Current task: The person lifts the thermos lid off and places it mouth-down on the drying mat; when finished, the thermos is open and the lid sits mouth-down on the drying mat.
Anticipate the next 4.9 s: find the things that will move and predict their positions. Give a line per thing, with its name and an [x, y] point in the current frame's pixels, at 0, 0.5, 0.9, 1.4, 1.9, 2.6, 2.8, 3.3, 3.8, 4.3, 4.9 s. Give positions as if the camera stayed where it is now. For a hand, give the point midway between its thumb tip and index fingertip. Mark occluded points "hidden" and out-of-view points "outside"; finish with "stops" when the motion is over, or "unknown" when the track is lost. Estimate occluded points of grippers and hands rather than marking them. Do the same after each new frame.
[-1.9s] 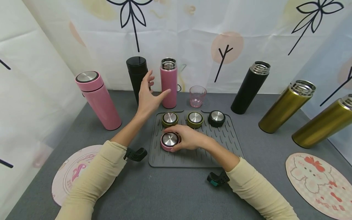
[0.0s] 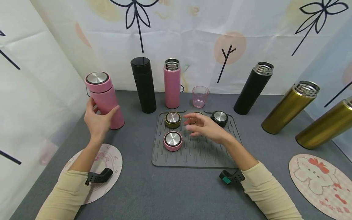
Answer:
wide pink thermos body: [107, 105] [127, 104] [144, 113] [145, 121] [155, 119] [161, 116] stops
pink lid with steel top: [98, 81] [137, 91] [163, 109] [177, 123] [189, 121] [196, 116] [197, 117] [197, 119] [196, 119] [196, 115] [199, 116]
left hand: [105, 99] [126, 103] [143, 113] [154, 122] [165, 120] [171, 116] stops
right hand: [185, 122] [187, 119] [185, 119] [181, 120] [188, 121] [198, 110] [197, 112] [195, 123] [194, 115] stops

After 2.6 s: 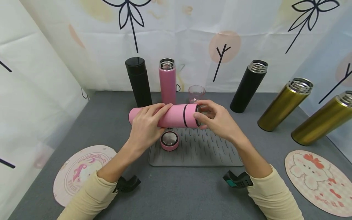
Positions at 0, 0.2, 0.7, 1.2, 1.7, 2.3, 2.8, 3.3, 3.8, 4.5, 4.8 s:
wide pink thermos body: [157, 116] [157, 116] [158, 118] [157, 118] [155, 116] [156, 117] [157, 117] [166, 109] [156, 105] [146, 104] [140, 109]
pink lid with steel top: [192, 116] [192, 117] [193, 118] [192, 118] [191, 114] [194, 116] [196, 116] [202, 110] [203, 110] [200, 125] [198, 133]
left hand: [166, 116] [167, 116] [167, 118] [167, 117] [165, 116] [165, 117] [165, 116] [161, 112] [153, 109] [144, 108] [138, 107]
right hand: [193, 109] [192, 112] [191, 122] [190, 114] [188, 115] [191, 115] [194, 120] [200, 112] [200, 110] [195, 126] [192, 133]

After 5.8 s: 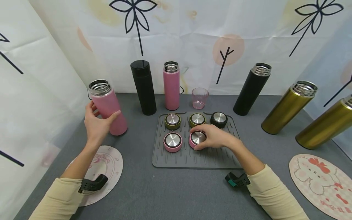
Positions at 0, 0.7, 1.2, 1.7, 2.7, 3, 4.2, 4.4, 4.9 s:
black thermos body: [144, 91] [144, 91] [144, 91] [144, 91] [145, 91] [145, 91] [162, 97] [166, 103] [171, 112]
all-black thermos lid: [140, 67] [140, 67] [140, 67] [140, 67] [140, 67] [140, 67] [173, 87] [184, 97] [202, 112]
left hand: [105, 104] [99, 106] [92, 104] [100, 99] [141, 83] [142, 84] [160, 96] [166, 103] [178, 112]

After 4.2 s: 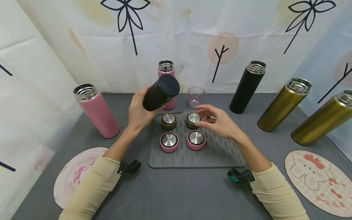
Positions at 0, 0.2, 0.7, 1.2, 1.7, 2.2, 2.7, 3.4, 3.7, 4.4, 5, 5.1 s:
black thermos body: [157, 97] [162, 103] [166, 112] [166, 115] [164, 114] [163, 115] [163, 115] [163, 114] [162, 114] [162, 114] [165, 111] [166, 110]
all-black thermos lid: [168, 86] [179, 97] [198, 112] [198, 116] [197, 116] [196, 118] [197, 118] [197, 117] [197, 117] [198, 117] [206, 110] [207, 110]
left hand: [156, 96] [162, 103] [174, 111] [175, 115] [174, 114] [174, 114] [174, 115] [174, 114] [173, 114] [173, 114] [167, 110] [166, 110]
right hand: [196, 116] [198, 111] [196, 111] [195, 119] [193, 116] [194, 120] [197, 112] [195, 122] [194, 122] [197, 116] [205, 114] [207, 112]

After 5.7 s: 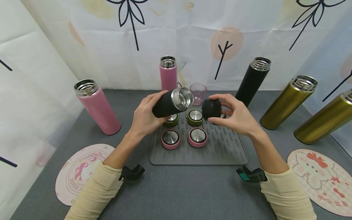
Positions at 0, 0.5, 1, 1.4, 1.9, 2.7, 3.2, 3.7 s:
black thermos body: [170, 103] [164, 97] [159, 93] [151, 95] [145, 93] [140, 90] [137, 88] [136, 88]
all-black thermos lid: [212, 109] [215, 112] [219, 120] [221, 130] [223, 134] [223, 137] stops
left hand: [167, 104] [162, 100] [157, 97] [152, 93] [145, 90] [138, 84] [134, 82] [132, 83]
right hand: [210, 109] [213, 109] [215, 120] [217, 129] [218, 135] [218, 138] stops

